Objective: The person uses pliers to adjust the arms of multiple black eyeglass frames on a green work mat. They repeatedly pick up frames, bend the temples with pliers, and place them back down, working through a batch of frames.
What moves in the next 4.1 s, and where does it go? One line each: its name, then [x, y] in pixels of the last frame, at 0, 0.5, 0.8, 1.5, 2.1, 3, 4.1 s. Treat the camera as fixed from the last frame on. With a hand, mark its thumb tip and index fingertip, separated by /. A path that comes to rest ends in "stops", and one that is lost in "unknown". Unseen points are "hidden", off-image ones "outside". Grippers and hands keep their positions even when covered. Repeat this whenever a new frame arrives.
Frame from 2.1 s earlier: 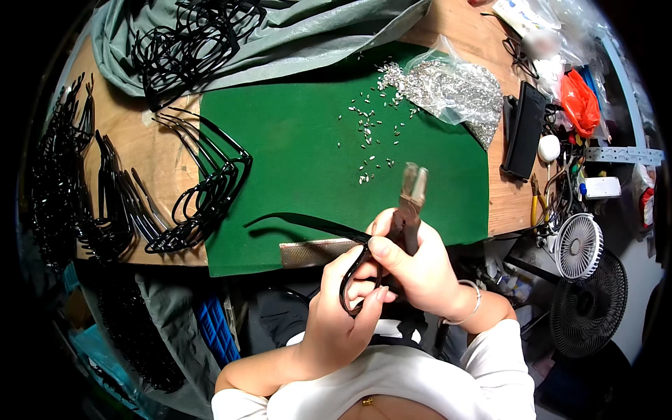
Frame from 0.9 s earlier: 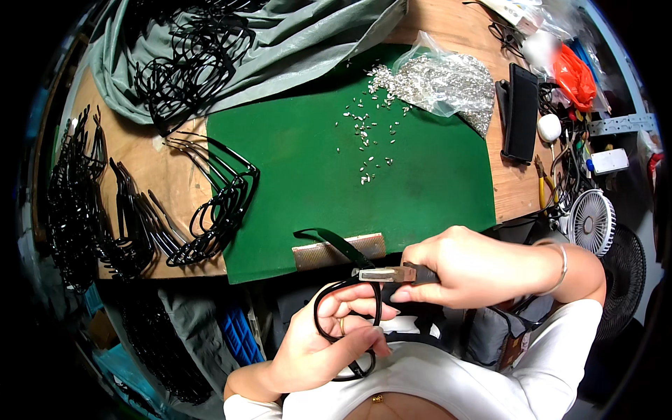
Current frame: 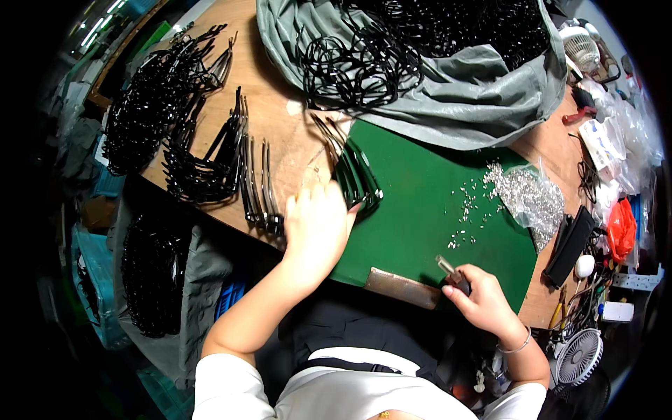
metal pliers with dark handles: [455, 276] [451, 275] [449, 277] [467, 231] [481, 284] [460, 303] [463, 246]
nested stack of black eyeglass frames: [315, 189] [213, 156] stops
black eyeglass frame: hidden hidden hidden [434, 178] [440, 226] [439, 228] [413, 266]
left hand: [352, 209]/[332, 193] [195, 149]/[195, 132] [322, 98]/[321, 86] [408, 207]/[396, 186] [445, 299]/[436, 236] [437, 319]/[414, 224] [407, 328]/[404, 268]
right hand: [448, 290]/[455, 280] [444, 290]/[451, 279] [443, 289]/[451, 277] [469, 247]/[475, 242] [454, 294]/[458, 290] [452, 332]/[448, 321] [463, 262]/[470, 255]

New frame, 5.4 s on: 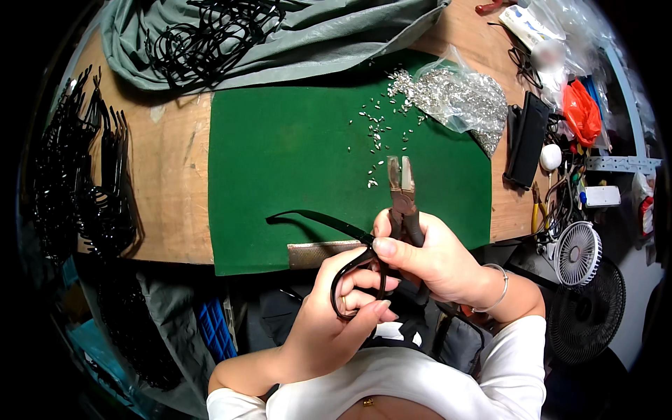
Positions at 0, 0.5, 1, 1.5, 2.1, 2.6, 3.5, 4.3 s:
metal pliers with dark handles: [403, 205] [406, 210] [393, 220] [390, 297] [393, 283] [382, 226] [392, 177] [381, 155]
black eyeglass frame: [359, 275] [356, 300] [341, 313] [335, 333] [352, 326] [298, 305] [210, 226] [210, 226]
black eyeglass frame: hidden hidden hidden hidden hidden hidden [302, 34] [307, 187]
left hand: [380, 306]/[367, 250] [380, 320]/[371, 259] [363, 339]/[358, 269] [341, 350]/[354, 301] [353, 338]/[360, 286] [308, 340]/[300, 279] [245, 25]/[273, 47] [373, 291]/[276, 197]
right hand: [381, 239]/[383, 250] [384, 249]/[387, 255] [384, 257]/[377, 264] [390, 324]/[395, 310] [388, 307]/[408, 286] [381, 243]/[383, 221] [395, 194]/[399, 185] [386, 174]/[393, 163]

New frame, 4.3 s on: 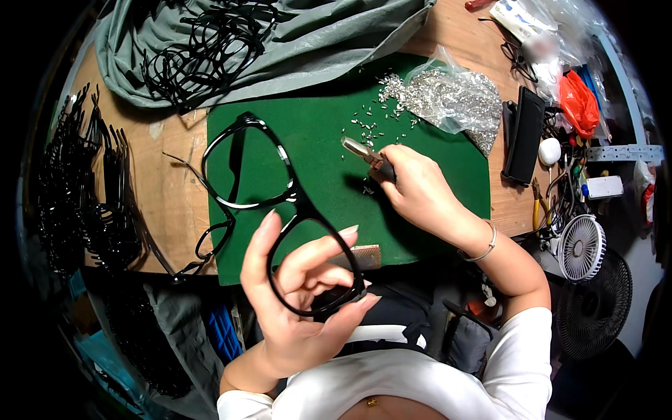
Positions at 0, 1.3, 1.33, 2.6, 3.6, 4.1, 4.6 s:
metal pliers with dark handles: [376, 162] [414, 233] [415, 236] [407, 251] [410, 240] [392, 307] [386, 234]
black eyeglass frame: [299, 202] [353, 184] [354, 186] [357, 199] [349, 195] [344, 211] [351, 189]
left hand: [368, 297]/[268, 213] [394, 288]/[327, 191] [394, 290]/[327, 192] [387, 300]/[329, 204] [386, 312]/[319, 200] [371, 327]/[305, 209] [378, 298]/[322, 191]
right hand: [382, 181]/[388, 169] [391, 274]/[390, 268] [391, 276]/[389, 269] [386, 284]/[384, 278] [395, 293]/[386, 285] [394, 333]/[410, 310] [389, 249]/[381, 213]

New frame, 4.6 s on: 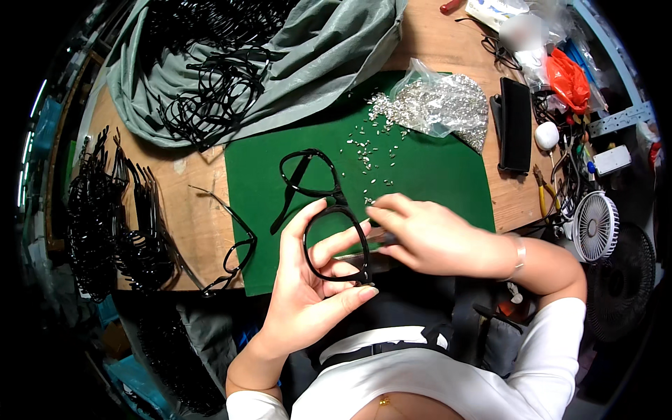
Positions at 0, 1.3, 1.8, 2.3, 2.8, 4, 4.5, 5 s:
metal pliers with dark handles: [384, 237] [393, 209] [382, 220] [404, 285] [400, 279] [384, 250] [380, 220] [421, 239]
black eyeglass frame: [338, 199] [363, 271] [356, 298] [347, 323] [355, 323] [227, 249] stops
black eyeglass frame: hidden hidden hidden hidden hidden hidden [280, 219] [334, 201]
left hand: [372, 289]/[316, 205] [386, 290]/[364, 250] [376, 324]/[364, 267] [361, 338]/[366, 294] [367, 337]/[368, 288] [221, 121]/[209, 122] [280, 288]/[248, 226] [386, 274]/[318, 220]
right hand: [388, 251]/[378, 220] [368, 243]/[373, 243] [371, 260]/[373, 260] [401, 312]/[411, 303] [399, 304]/[417, 291] [402, 254]/[389, 220] [393, 228]/[394, 216] [388, 266]/[393, 255]

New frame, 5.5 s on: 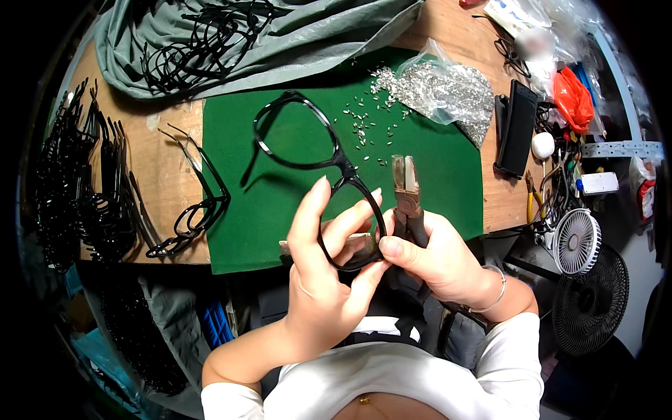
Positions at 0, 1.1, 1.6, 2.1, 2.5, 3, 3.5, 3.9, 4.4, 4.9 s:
metal pliers with dark handles: [408, 203] [388, 244] [379, 208] [367, 190] [366, 194] [379, 198] [384, 193] [387, 200] [397, 208] [401, 280]
black eyeglass frame: [343, 168] [352, 162] [339, 268] [333, 249] [333, 255] [332, 255] [346, 255] [341, 288] [340, 295] [325, 323]
left hand: [384, 261]/[321, 182] [359, 275]/[291, 175] [353, 332]/[318, 275] [350, 291]/[351, 284] [344, 284]/[341, 267] [353, 281]/[336, 239] [371, 289]/[354, 237] [373, 320]/[364, 253] [371, 320]/[361, 255] [343, 345]/[349, 287]
right hand: [386, 242]/[383, 248] [394, 271]/[389, 248] [393, 222]/[390, 195] [386, 202]/[385, 191] [383, 205]/[385, 195] [379, 220]/[380, 204] [362, 226]/[364, 230] [372, 242]/[370, 245] [364, 254]/[373, 251] [395, 307]/[395, 298]

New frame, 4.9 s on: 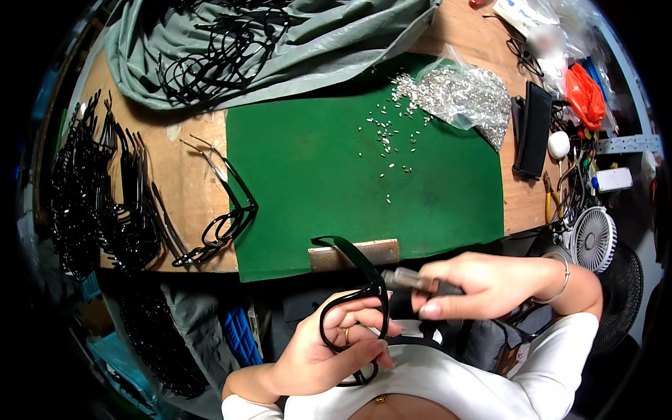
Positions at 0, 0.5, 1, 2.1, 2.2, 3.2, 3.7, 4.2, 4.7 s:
metal pliers with dark handles: [427, 285] [414, 289] [400, 222] [392, 230] [387, 225] [446, 210] [456, 205] [451, 232] [417, 290]
black eyeglass frame: [359, 328] [365, 330] [349, 315] [219, 224] stops
black eyeglass frame: hidden hidden hidden [338, 34] [346, 32] [356, 197] [375, 185] [365, 183] [365, 198]
left hand: [372, 347]/[379, 292] [376, 346]/[383, 297] [363, 337]/[356, 276] [283, 31]/[299, 50] [277, 40]/[302, 61] [403, 289]/[335, 207] [423, 261]/[370, 198] [410, 293]/[336, 192] [400, 303]/[336, 202]
right hand: [423, 311]/[422, 302] [412, 313]/[430, 293] [399, 246]/[403, 229] [408, 230]/[397, 207] [410, 228]/[399, 203] [425, 240]/[426, 228] [429, 244]/[426, 237] [431, 280]/[418, 265] [418, 315]/[432, 293]

